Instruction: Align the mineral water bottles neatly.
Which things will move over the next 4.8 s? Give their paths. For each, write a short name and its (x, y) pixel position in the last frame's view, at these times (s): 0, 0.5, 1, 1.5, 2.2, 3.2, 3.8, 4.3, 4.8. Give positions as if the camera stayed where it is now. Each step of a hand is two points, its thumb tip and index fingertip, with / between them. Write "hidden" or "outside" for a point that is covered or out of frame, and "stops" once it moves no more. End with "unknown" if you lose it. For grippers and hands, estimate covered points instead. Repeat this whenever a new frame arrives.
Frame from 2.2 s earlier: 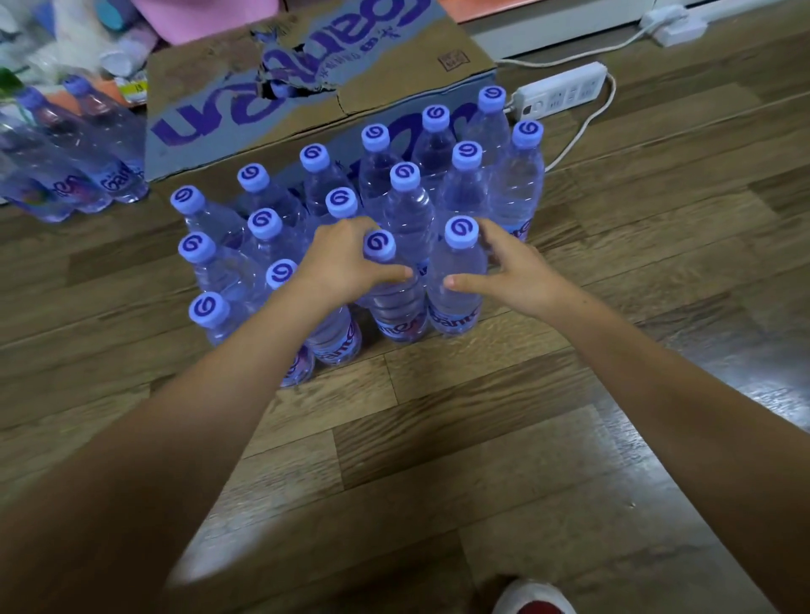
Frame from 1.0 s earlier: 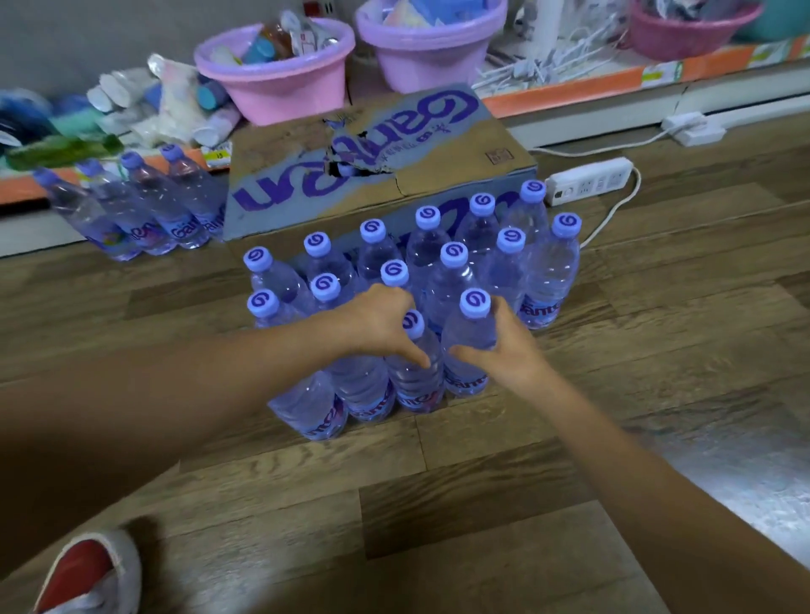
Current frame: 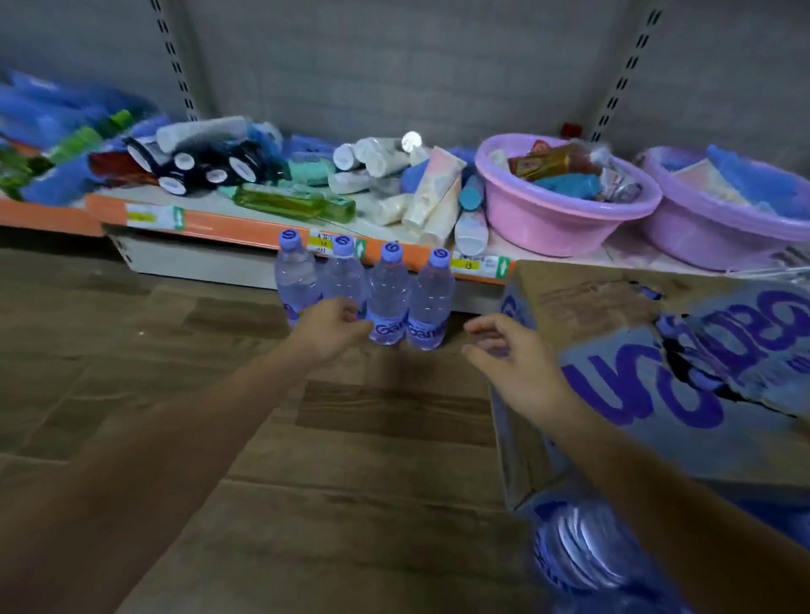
clear water bottle with blue cap: (389, 296) (399, 295) (392, 371) outside outside outside hidden hidden hidden
clear water bottle with blue cap: (432, 300) (433, 298) (441, 383) outside outside outside hidden hidden hidden
left hand: (371, 325)/(362, 327) (408, 295)/(391, 267) (413, 374)/(397, 337) outside outside outside (569, 470)/(550, 433) (277, 337)/(270, 326) (302, 276)/(301, 254)
right hand: (461, 347)/(461, 330) (411, 292)/(444, 273) (420, 374)/(448, 346) outside outside outside outside (411, 369)/(414, 350) (314, 277)/(342, 266)

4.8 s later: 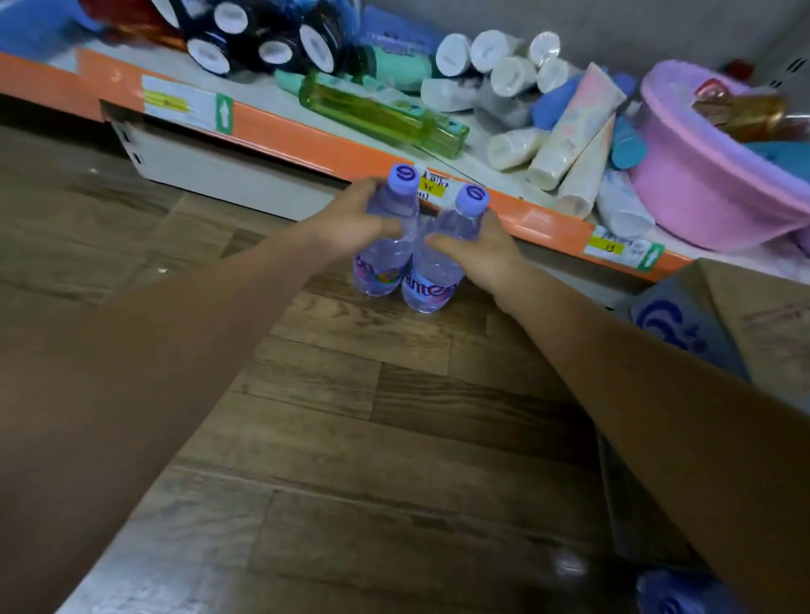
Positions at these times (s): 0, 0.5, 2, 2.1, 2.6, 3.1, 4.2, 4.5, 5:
clear water bottle with blue cap: (387, 235) (419, 345) outside outside outside outside outside outside outside
clear water bottle with blue cap: (444, 251) (484, 345) outside outside outside outside outside outside outside
left hand: (404, 233)/(396, 196) (474, 363)/(434, 313) outside outside outside outside outside outside outside
right hand: (422, 238)/(450, 223) (483, 337)/(509, 300) outside outside outside outside outside outside outside

